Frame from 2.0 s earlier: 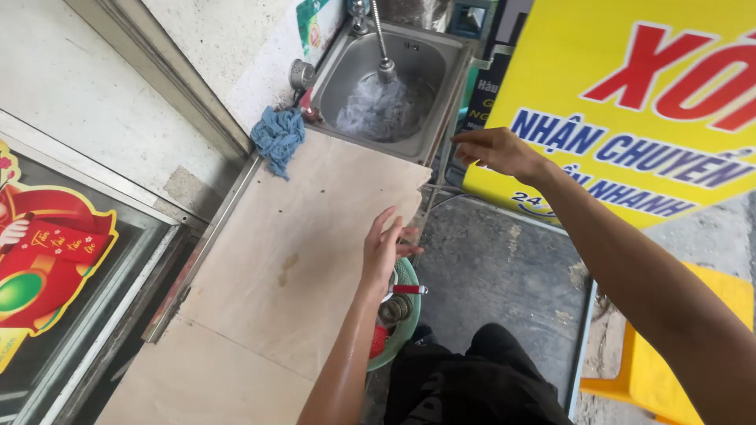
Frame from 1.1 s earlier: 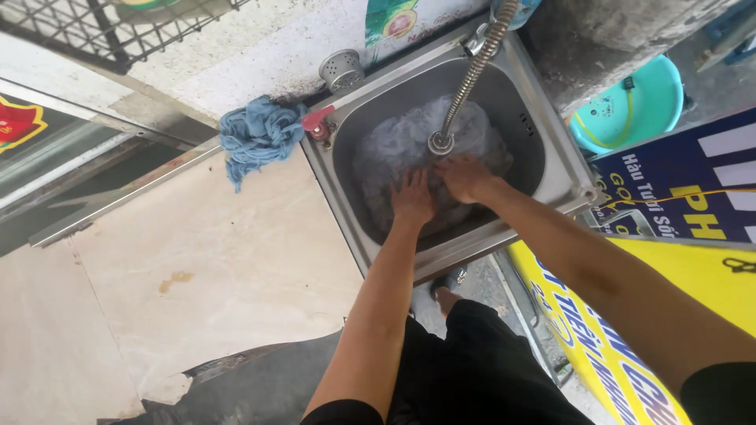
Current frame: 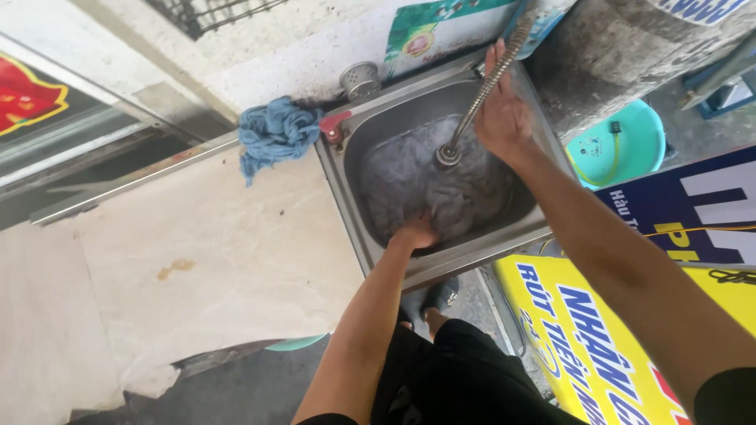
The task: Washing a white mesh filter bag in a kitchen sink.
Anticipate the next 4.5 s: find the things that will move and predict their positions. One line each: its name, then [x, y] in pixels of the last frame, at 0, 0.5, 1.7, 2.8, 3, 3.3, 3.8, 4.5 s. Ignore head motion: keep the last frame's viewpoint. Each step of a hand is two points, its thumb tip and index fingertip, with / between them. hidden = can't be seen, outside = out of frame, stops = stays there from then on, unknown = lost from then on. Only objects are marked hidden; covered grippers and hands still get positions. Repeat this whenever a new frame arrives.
white mesh filter bag: [423, 195] [428, 201] [410, 227] [463, 154] [475, 130] [482, 128] [498, 149] [449, 198]
chrome faucet handle: [487, 68] [455, 76] [468, 80] stops
left hand: [438, 234]/[429, 208] [420, 205]/[425, 212] [407, 236]/[387, 225] [418, 151]/[423, 131] [393, 106]/[393, 116] [357, 65]/[366, 52] [372, 119]/[374, 120] [394, 205]/[375, 203]
right hand: [482, 100]/[500, 48] [444, 100]/[445, 75] [416, 235]/[424, 233] [582, 79]/[574, 91] [667, 19]/[633, 33] [612, 59]/[594, 79] [647, 94]/[630, 92] [500, 175]/[496, 177]

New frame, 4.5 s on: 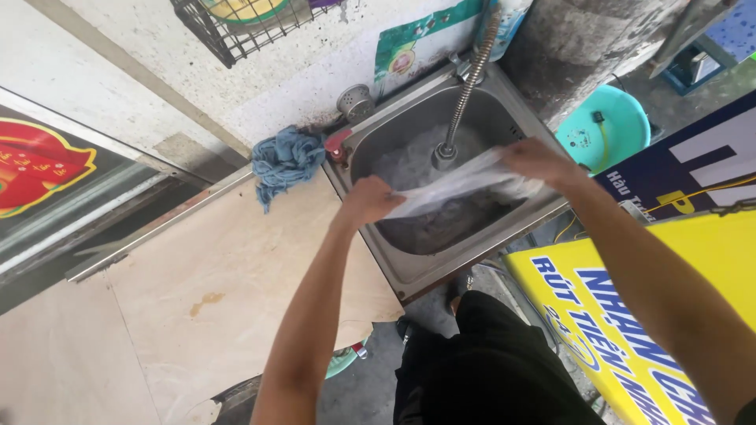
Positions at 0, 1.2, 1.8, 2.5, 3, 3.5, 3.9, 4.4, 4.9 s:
white mesh filter bag: [455, 185] [440, 208] [479, 95] [455, 135] [485, 131] [472, 155] [496, 127] [451, 132] [446, 131]
left hand: [405, 199]/[386, 201] [422, 206]/[420, 201] [399, 59]/[407, 70] [366, 88]/[373, 100] [389, 139]/[374, 133] [374, 157]/[368, 144] [377, 135]/[371, 128] [317, 90]/[342, 99] [288, 72]/[333, 95]
right hand: [499, 161]/[495, 165] [457, 200]/[456, 195] [619, 9]/[619, 30] [549, 66]/[549, 50] [589, 53]/[572, 50] [602, 105]/[596, 66] [627, 53]/[607, 72] [619, 83]/[616, 77] [612, 92]/[603, 88]

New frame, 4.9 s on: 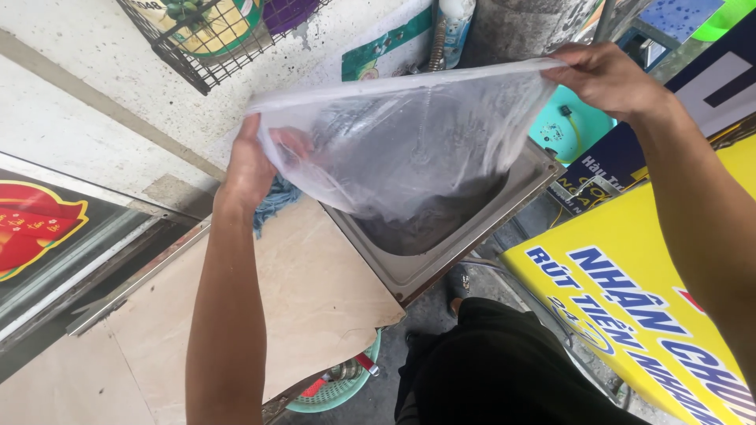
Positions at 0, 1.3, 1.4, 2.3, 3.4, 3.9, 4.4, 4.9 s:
white mesh filter bag: [404, 136] [410, 196] [410, 191] [430, 89] [425, 145] [436, 143] [438, 146] [442, 175]
left hand: [251, 106]/[296, 121] [395, 190]/[383, 189] [398, 187]/[388, 184] [311, 88]/[331, 55] [343, 120]/[382, 121] [347, 142]/[360, 146] [348, 148]/[369, 151] [391, 200]/[387, 203]
right hand: [545, 77]/[537, 75] [417, 159]/[419, 153] [418, 164]/[421, 160] [554, 21]/[550, 3] [501, 107]/[493, 104] [518, 103]/[512, 98] [515, 104]/[508, 107] [506, 145]/[503, 135]

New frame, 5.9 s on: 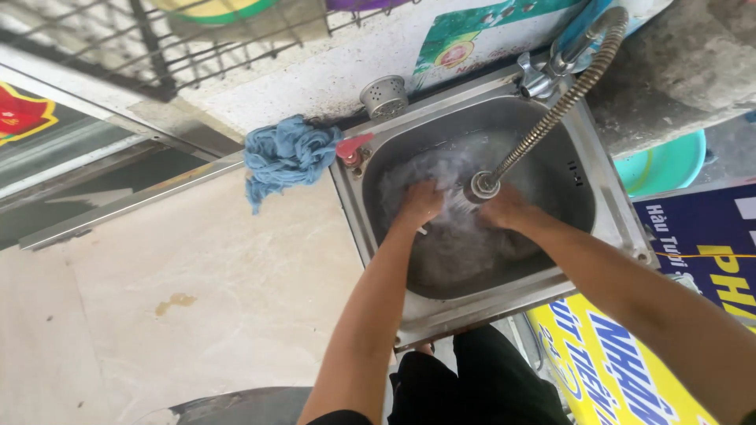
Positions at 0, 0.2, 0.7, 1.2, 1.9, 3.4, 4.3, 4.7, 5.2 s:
white mesh filter bag: [456, 213] [469, 203] [543, 185] [522, 170] [570, 175] [533, 156] [450, 222] [464, 233] [597, 224]
left hand: [438, 190]/[437, 183] [454, 167]/[459, 184] [442, 110]/[456, 115] [431, 106]/[437, 128] [516, 202]/[506, 207] [459, 151]/[465, 140] [430, 205]/[423, 193] [446, 233]/[446, 226] unknown
right hand: [468, 208]/[475, 203] [521, 215]/[527, 209] [686, 164]/[679, 157] [630, 153]/[620, 146] [650, 87]/[641, 66] [650, 114]/[640, 101] [432, 212]/[434, 200] [480, 238]/[481, 228] [665, 134]/[673, 54]

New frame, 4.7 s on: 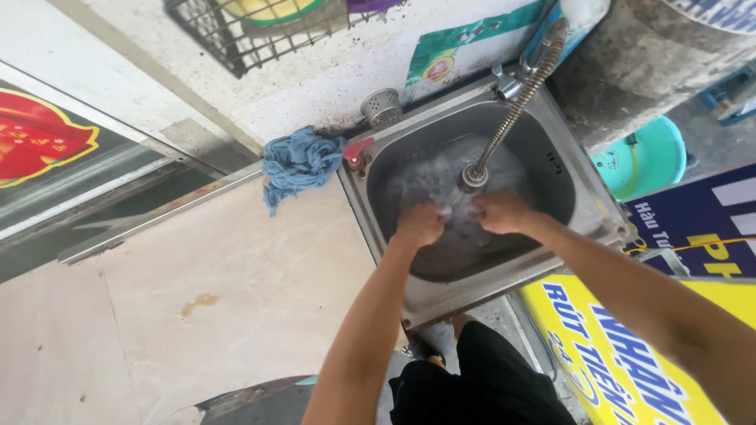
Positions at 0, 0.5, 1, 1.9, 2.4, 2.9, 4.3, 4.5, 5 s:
white mesh filter bag: [458, 216] [546, 168] [564, 112] [521, 185] [520, 199] [564, 175] [440, 229] [340, 231] [202, 228]
right hand: [473, 219]/[474, 212] [560, 62]/[559, 13] unknown

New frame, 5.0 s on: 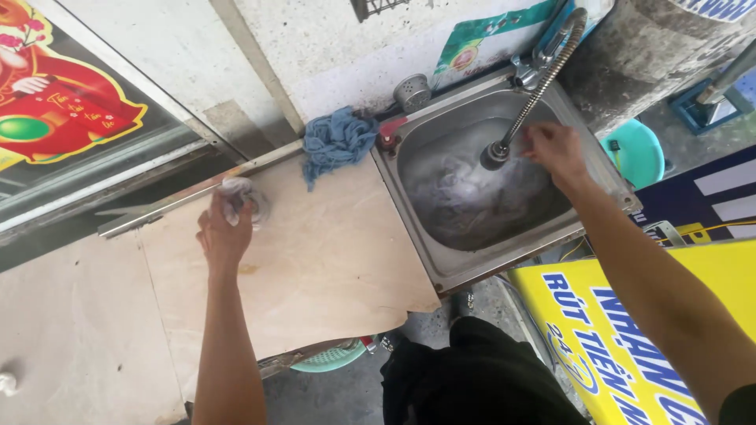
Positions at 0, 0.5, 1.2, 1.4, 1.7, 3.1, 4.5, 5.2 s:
white mesh filter bag: [241, 201] [260, 184] stops
white mesh filter bag: [470, 189] [470, 189] [483, 174] [506, 144] [495, 151] [517, 129] [469, 188] [470, 181]
flexible metal faucet spout: [543, 85] [543, 85] [543, 85] [543, 85] [532, 66] [541, 37] stops
chrome faucet handle: [523, 73] [520, 64] [540, 68] [532, 61] stops
left hand: [249, 207]/[214, 191] [453, 192]/[445, 183] [490, 157]/[480, 174] [533, 152]/[518, 142] [520, 130]/[510, 126] [545, 66]/[550, 65] [459, 185]/[454, 171] [461, 173]/[463, 172]
right hand: [526, 129]/[519, 131] [512, 59]/[507, 54] [542, 87]/[535, 72] [524, 158]/[515, 146] [507, 115]/[511, 107] [513, 139]/[506, 124] [481, 187]/[475, 175] [478, 180]/[473, 174]

